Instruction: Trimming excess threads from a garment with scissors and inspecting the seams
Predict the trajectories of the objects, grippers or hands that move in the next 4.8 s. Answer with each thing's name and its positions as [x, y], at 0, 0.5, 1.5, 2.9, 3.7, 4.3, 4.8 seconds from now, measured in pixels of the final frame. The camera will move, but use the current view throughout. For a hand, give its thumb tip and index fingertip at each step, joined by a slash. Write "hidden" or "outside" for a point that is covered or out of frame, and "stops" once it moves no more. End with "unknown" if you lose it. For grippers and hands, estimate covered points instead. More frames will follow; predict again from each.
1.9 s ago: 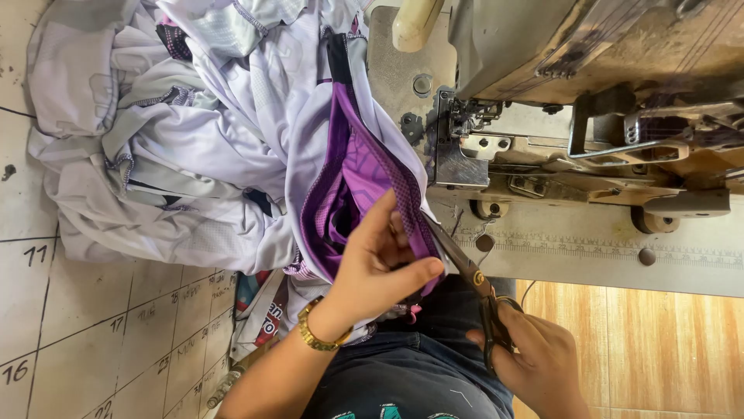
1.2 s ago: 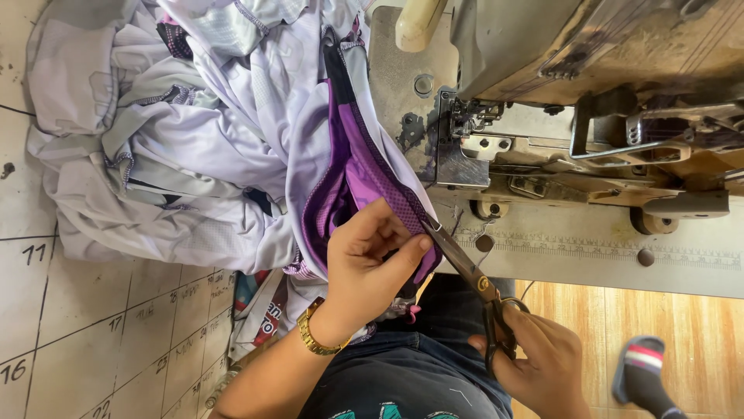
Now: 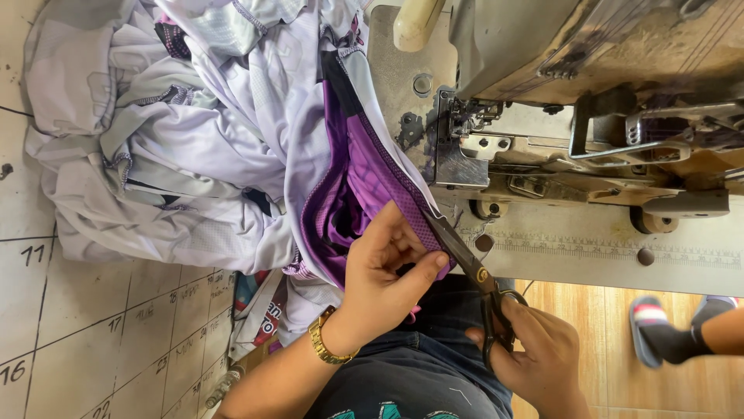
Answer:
black-handled tailor scissors: [484, 279] [479, 287] [481, 286] [479, 284] [479, 283] [500, 290] [482, 250]
white and purple jersey: [346, 184] [339, 183] [343, 186] [341, 178] [340, 183] [343, 195] [344, 218]
left hand: [443, 255]/[425, 229] [416, 245]/[407, 194] [434, 251]/[426, 214] [420, 232]/[411, 213] [425, 244]/[406, 201] [423, 276]/[423, 253] [436, 328]/[408, 303]
right hand: [479, 323]/[506, 299] [486, 327]/[506, 307] [482, 326]/[497, 319] [477, 326]/[499, 318] [481, 322]/[499, 315] [480, 327]/[499, 320] [441, 287]/[458, 285]

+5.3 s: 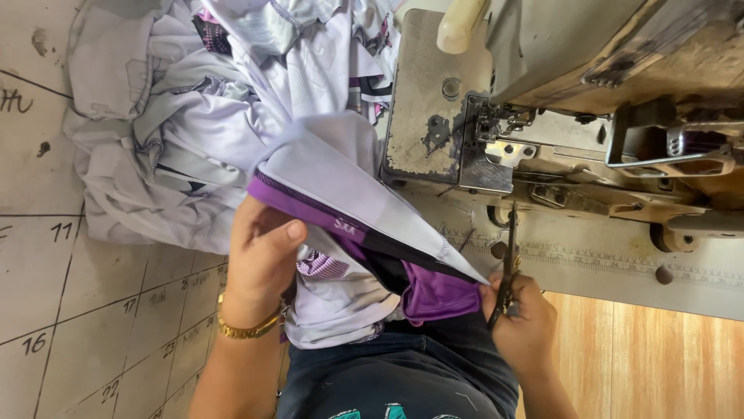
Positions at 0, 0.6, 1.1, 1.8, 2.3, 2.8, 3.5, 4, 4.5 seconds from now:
black-handled tailor scissors: [509, 268] [496, 258] [508, 254] [618, 298] [508, 221] [514, 264] [489, 305] stops
white and purple jersey: [355, 215] [323, 230] [369, 223] [371, 240] [340, 196] [318, 189] [330, 180] stops
left hand: [302, 226]/[300, 173] [288, 224]/[251, 295] [429, 310]/[407, 227] [369, 251]/[366, 232] [317, 182]/[318, 182] [438, 279]/[429, 286] [430, 242]/[367, 156] [434, 248]/[375, 171] [434, 246]/[368, 166]
right hand: [482, 291]/[494, 284] [466, 287]/[479, 269] [442, 308]/[468, 296] [512, 307]/[536, 307] [447, 257]/[469, 258] [471, 314]/[490, 290] [469, 352]/[504, 343] [464, 350]/[498, 342] [463, 358]/[497, 343]

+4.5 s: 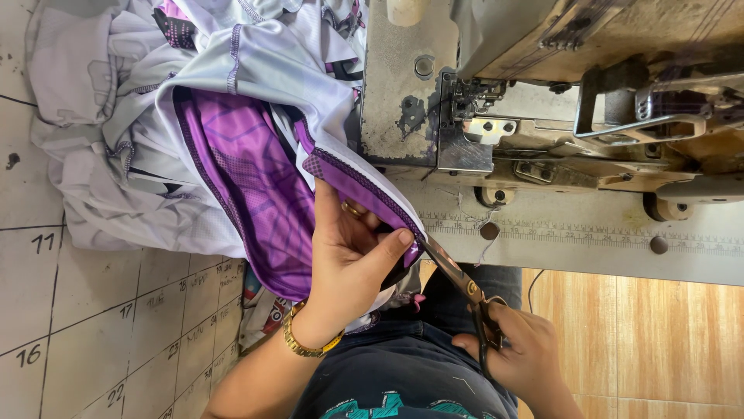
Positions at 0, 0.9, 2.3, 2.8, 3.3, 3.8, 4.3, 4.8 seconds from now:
left hand: [408, 232]/[335, 154] [408, 239]/[329, 173] [411, 241]/[355, 171] [415, 248]/[354, 178] [402, 231]/[376, 179] [412, 239]/[383, 193] [416, 247]/[376, 193] [426, 258]/[378, 204]
right hand: [453, 342]/[487, 325] [454, 341]/[483, 323] [454, 332]/[494, 318] [454, 328]/[493, 313] [459, 327]/[487, 314] [450, 333]/[491, 315] [451, 331]/[483, 313] [452, 327]/[478, 307]

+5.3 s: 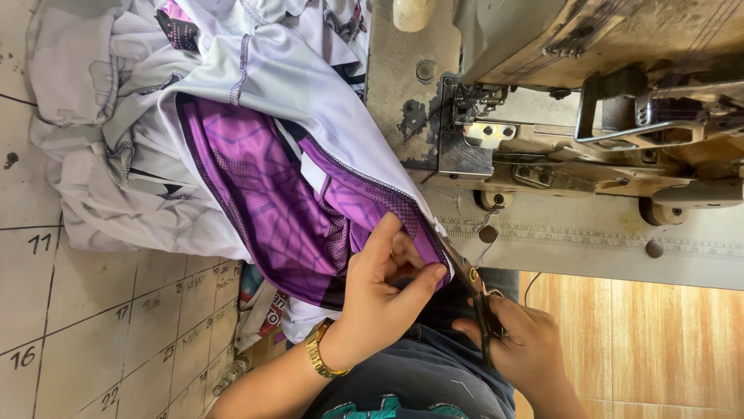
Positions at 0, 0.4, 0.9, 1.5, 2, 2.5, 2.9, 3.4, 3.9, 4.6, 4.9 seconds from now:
left hand: [437, 269]/[404, 215] [413, 242]/[396, 216] [412, 240]/[381, 245] [414, 243]/[389, 243] [418, 250]/[389, 251] [394, 234]/[386, 232] [405, 243]/[393, 249] [406, 245]/[398, 243] [415, 251]/[391, 250] [389, 231]/[375, 226] [395, 236]/[382, 234]
right hand: [457, 326]/[479, 306] [459, 331]/[490, 320] [458, 330]/[494, 319] [456, 327]/[486, 314] [447, 332]/[488, 313] [449, 332]/[487, 321] [446, 331]/[490, 317] [444, 330]/[494, 318] [446, 331]/[487, 313] [450, 323]/[491, 320] [449, 319]/[492, 312]

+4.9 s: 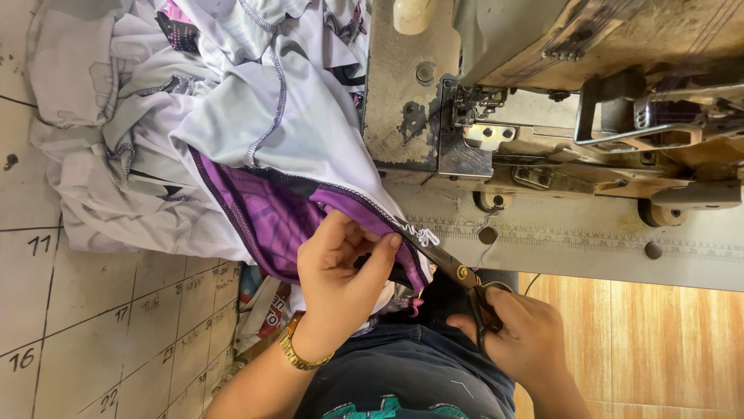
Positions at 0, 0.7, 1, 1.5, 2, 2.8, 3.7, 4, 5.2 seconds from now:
white and purple jersey: [300, 170] [301, 173] [304, 175] [300, 175] [301, 177] [306, 184] [305, 184] [309, 186] [313, 185]
left hand: [394, 238]/[381, 236] [408, 247]/[389, 235] [417, 254]/[396, 242] [398, 243]/[376, 224] [391, 235]/[367, 234] [409, 248]/[392, 227] [388, 234]/[366, 246] [398, 241]/[378, 252] [374, 225]/[360, 214]
right hand: [448, 320]/[491, 313] [450, 313]/[483, 309] [444, 324]/[482, 302] [451, 319]/[479, 309] [443, 325]/[485, 312] [443, 321]/[477, 307] [444, 324]/[485, 312] [442, 328]/[486, 307] [444, 319]/[479, 313]

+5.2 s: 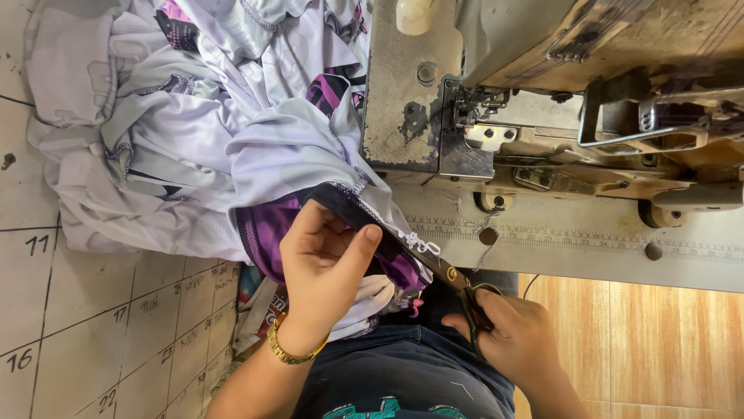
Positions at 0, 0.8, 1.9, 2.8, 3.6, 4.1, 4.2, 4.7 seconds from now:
black-handled tailor scissors: [452, 276] [457, 272] [492, 268] [540, 226] [546, 225] stops
white and purple jersey: [314, 186] [317, 189] [322, 196] hidden outside [305, 373] [356, 355] [390, 334]
left hand: [375, 227]/[362, 215] [390, 238]/[365, 253] [369, 242]/[330, 192] unknown
right hand: [445, 320]/[480, 315] [443, 324]/[487, 311] [476, 312]/[503, 299] [552, 257]/[546, 239] [319, 412]/[306, 408] [540, 397]/[549, 389] [521, 370]/[527, 349] [481, 350]/[483, 305]

